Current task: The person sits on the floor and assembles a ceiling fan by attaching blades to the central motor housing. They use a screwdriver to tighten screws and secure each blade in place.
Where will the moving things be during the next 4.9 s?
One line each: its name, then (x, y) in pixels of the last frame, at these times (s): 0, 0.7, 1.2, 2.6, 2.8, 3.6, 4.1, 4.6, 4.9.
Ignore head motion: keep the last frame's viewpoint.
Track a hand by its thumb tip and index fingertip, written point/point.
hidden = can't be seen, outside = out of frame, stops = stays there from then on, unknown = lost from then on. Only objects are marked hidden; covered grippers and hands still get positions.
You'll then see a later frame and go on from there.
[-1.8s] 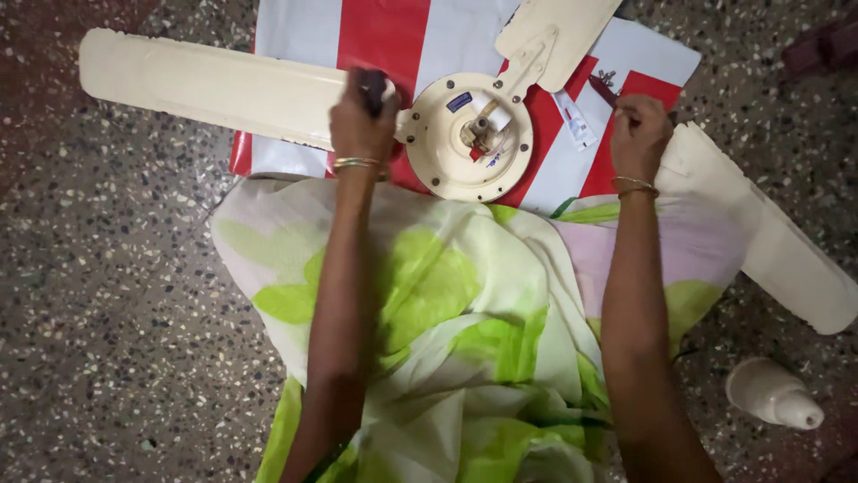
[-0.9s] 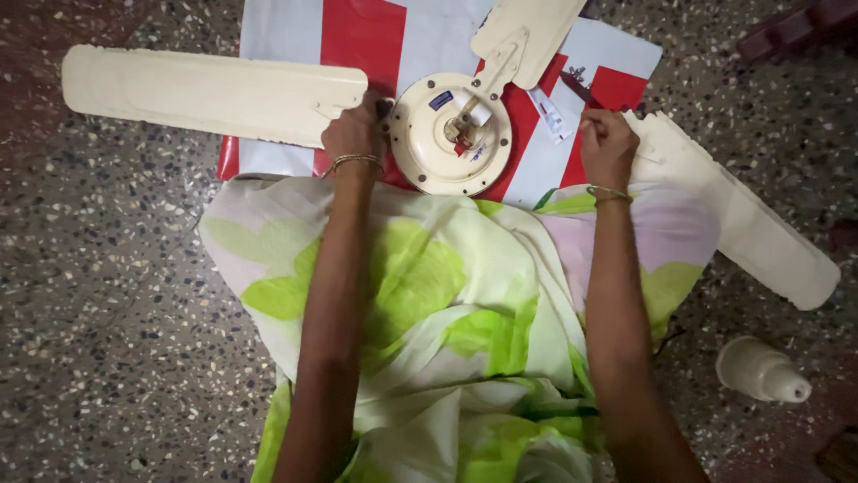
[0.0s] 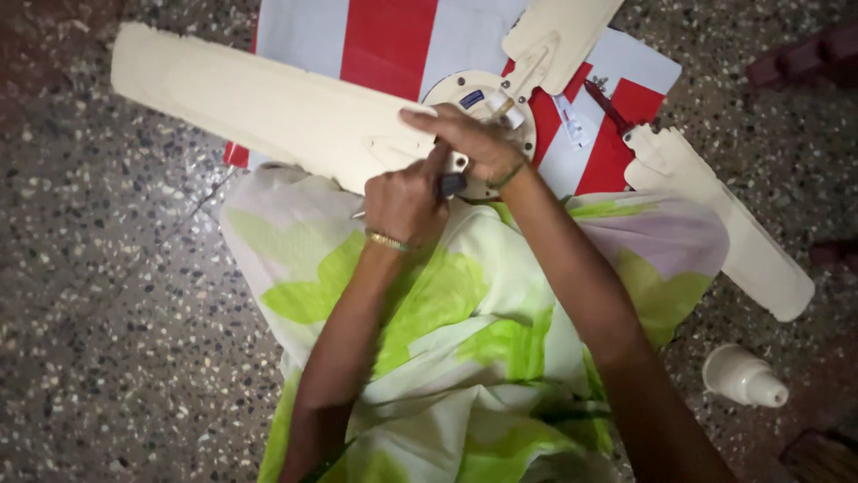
cream fan blade: (279, 110) (540, 76) (791, 135) (731, 100) (732, 100) (758, 54) stops
black-handled screwdriver: (442, 188) (548, 314) (536, 269) (519, 240) (519, 240) (464, 73) (524, 140) (571, 191) (646, 85)
left hand: (440, 195)/(445, 145) (562, 283)/(593, 263) (540, 258)/(571, 236) (519, 242)/(540, 218) (517, 243)/(540, 220) (500, 74)/(489, 53) (548, 169)/(520, 118) (584, 226)/(566, 141) (487, 134)/(461, 96)
right hand: (413, 116)/(417, 123) (589, 210)/(573, 198) (768, 243)/(746, 222) (719, 160)/(726, 151) (718, 160)/(723, 154) (640, 157)/(633, 148) (572, 178)/(564, 164) (567, 190)/(574, 171) (646, 88)/(678, 61)

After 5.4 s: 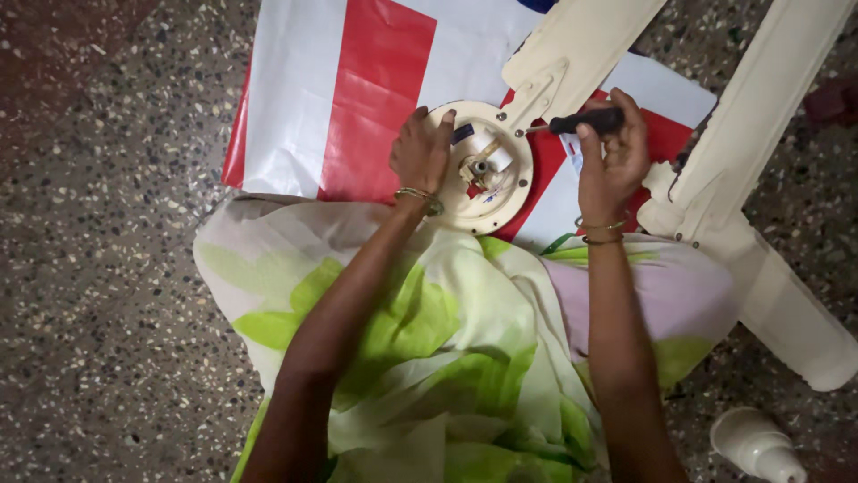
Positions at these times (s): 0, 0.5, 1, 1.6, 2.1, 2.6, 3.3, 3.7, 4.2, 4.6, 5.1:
black-handled screwdriver: (579, 123) (567, 125) (559, 119) (551, 122) (551, 117) (546, 126) (557, 132) (560, 128) (566, 134) (561, 131) (557, 125)
left hand: (447, 116)/(420, 109) (453, 115)/(428, 105) (455, 119)/(427, 104) (459, 123)/(429, 101) (462, 130)/(430, 100) (464, 113)/(444, 80) (553, 153)/(584, 131) (567, 138)/(576, 115) (566, 145)/(573, 116) (553, 144)/(572, 115) (564, 134)/(568, 105)
right hand: (582, 129)/(616, 94) (569, 129)/(602, 93) (558, 115)/(584, 80) (544, 127)/(560, 93) (556, 119)/(564, 95) (548, 141)/(557, 93) (593, 195)/(608, 161) (588, 202)/(591, 186) (574, 195)/(576, 185) stops

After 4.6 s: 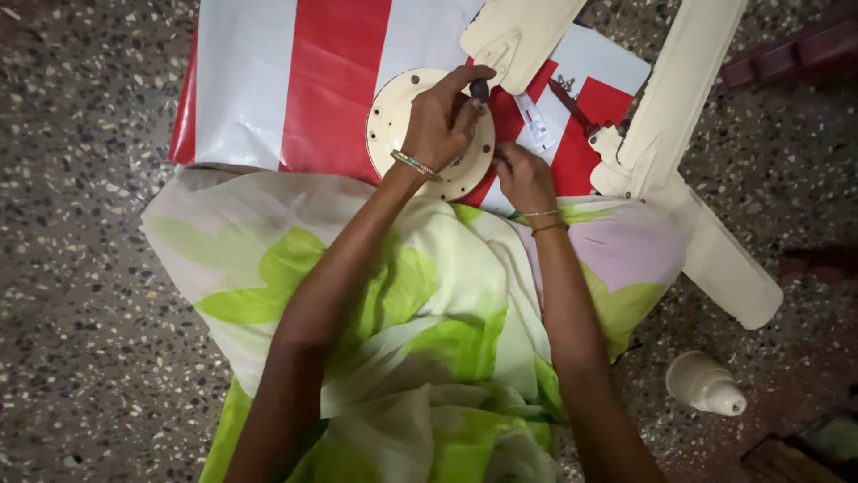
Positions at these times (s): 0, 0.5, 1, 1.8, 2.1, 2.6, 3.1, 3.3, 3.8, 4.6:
black-handled screwdriver: (479, 90) (473, 82) (495, 79) (483, 73) (498, 80) (501, 88) (488, 91) (491, 88) (487, 93) (481, 92)
left hand: (471, 103)/(487, 73) (480, 91)/(483, 62) (503, 90)/(501, 60) (497, 82)/(489, 54) (501, 94)/(504, 60) (502, 104)/(507, 68) (512, 101)/(497, 75) (498, 105)/(502, 73) (507, 105)/(486, 77) (506, 100)/(477, 76)
right hand: (497, 159)/(497, 149) (498, 160)/(497, 145) (497, 160)/(496, 147) (499, 162)/(498, 151) (500, 161)/(500, 150) (501, 162)/(501, 152) (502, 161)/(502, 153) (503, 160)/(505, 143) (490, 179)/(506, 131) (488, 182)/(495, 125)

